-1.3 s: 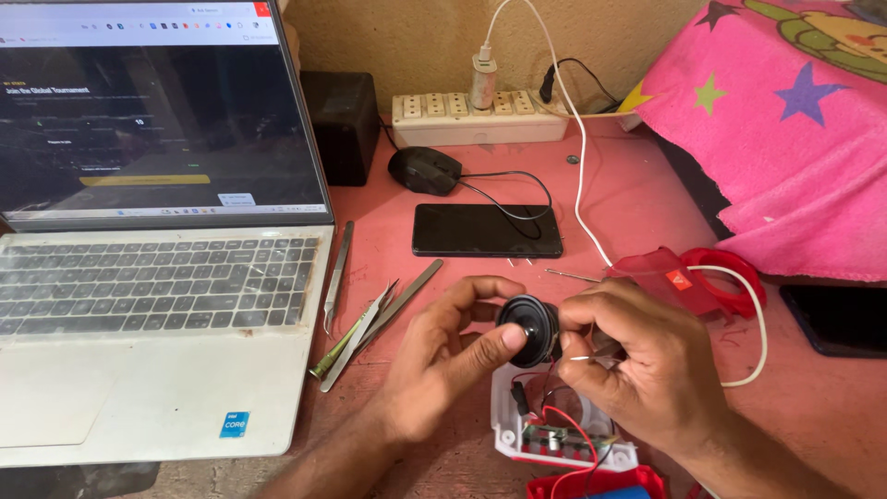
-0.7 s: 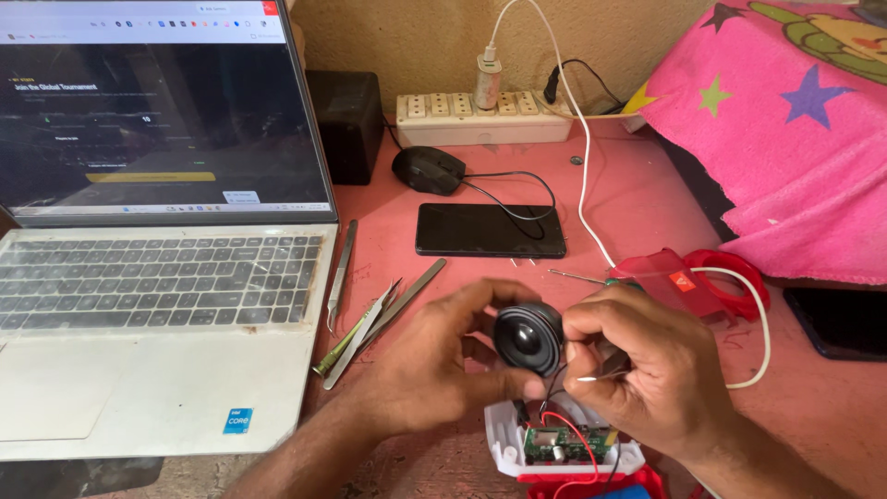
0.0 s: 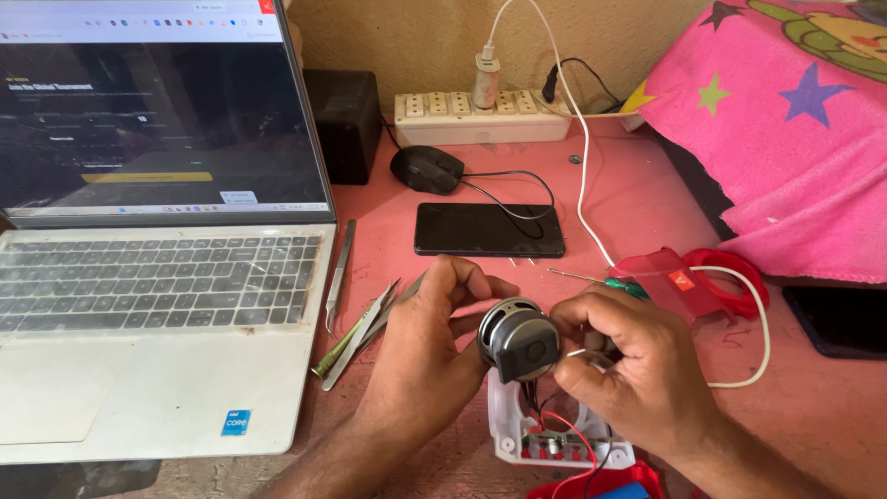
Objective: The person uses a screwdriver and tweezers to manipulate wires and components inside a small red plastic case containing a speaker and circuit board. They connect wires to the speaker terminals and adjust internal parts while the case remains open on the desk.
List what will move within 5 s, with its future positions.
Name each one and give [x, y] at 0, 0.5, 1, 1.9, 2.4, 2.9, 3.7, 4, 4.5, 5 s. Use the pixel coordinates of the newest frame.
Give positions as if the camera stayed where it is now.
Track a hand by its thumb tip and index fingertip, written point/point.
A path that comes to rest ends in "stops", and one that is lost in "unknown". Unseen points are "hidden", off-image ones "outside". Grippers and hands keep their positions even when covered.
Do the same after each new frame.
small round black speaker: [520, 340] [501, 352] [504, 345] [492, 336] [493, 336] [491, 348] [500, 357] [496, 356] [486, 342] [501, 318]
flat metal tweezers: [588, 353] [578, 363] [584, 348] [596, 370] [583, 416] [605, 393] [587, 361] [604, 350] [725, 303] [727, 325]
left hand: [501, 329]/[485, 297] [471, 304]/[513, 308] [508, 332]/[511, 284] [491, 288]/[510, 299] [489, 283]/[518, 298] [492, 296]/[521, 310] [508, 308]/[533, 326] [502, 302]/[529, 325] [486, 288]/[512, 316] [524, 365]/[501, 286]
right hand: [562, 355]/[560, 334] [546, 349]/[555, 333] [551, 343]/[558, 323] [531, 366]/[540, 336] [523, 383]/[527, 362] [532, 377]/[536, 345] [537, 389]/[544, 372] [542, 384]/[542, 368] [756, 246]/[650, 238] [722, 268]/[641, 287]

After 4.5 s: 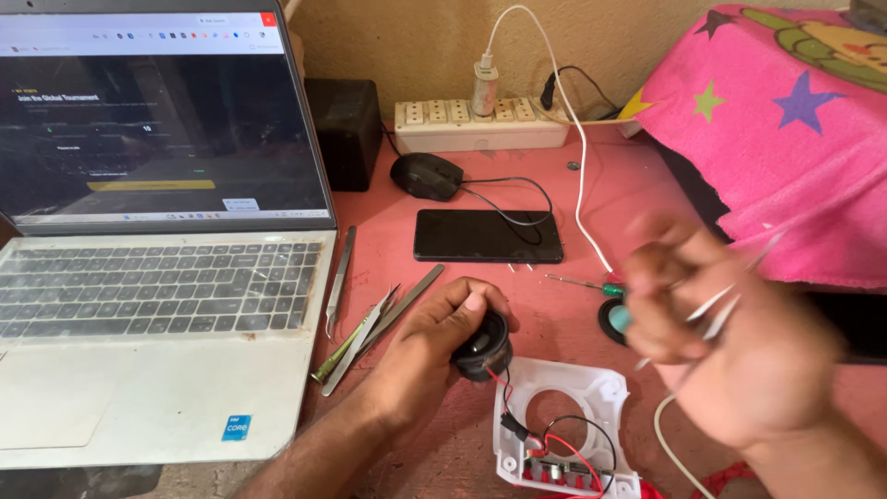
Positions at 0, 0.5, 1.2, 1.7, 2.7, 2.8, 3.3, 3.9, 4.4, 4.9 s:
small round black speaker: [481, 347] [496, 322] [524, 351] [546, 376] [551, 372] [548, 370] [550, 370] [561, 389] [563, 389] [557, 394]
white plastic housing with circuit board: [560, 428] [560, 428] [560, 428] [551, 439] [546, 395] [544, 394] [548, 392] [551, 410] [548, 421] [547, 421]
flat metal tweezers: [714, 308] [718, 328] [619, 315] [555, 306] stops
left hand: [481, 293]/[507, 320] [518, 369]/[496, 291] [529, 388]/[509, 286] [530, 430]/[531, 352] [526, 470]/[513, 321] [527, 469]/[513, 321] [533, 473]/[514, 318] [516, 468]/[539, 327] [526, 465]/[551, 325] [523, 467]/[549, 328]
right hand: [742, 252]/[641, 244] [710, 273]/[633, 292] [577, 377]/[552, 323] [575, 398]/[562, 363] [581, 374]/[572, 342] [579, 374]/[574, 362] [585, 376]/[576, 350] [595, 434]/[548, 370] [600, 435]/[562, 378] [591, 433]/[553, 383]

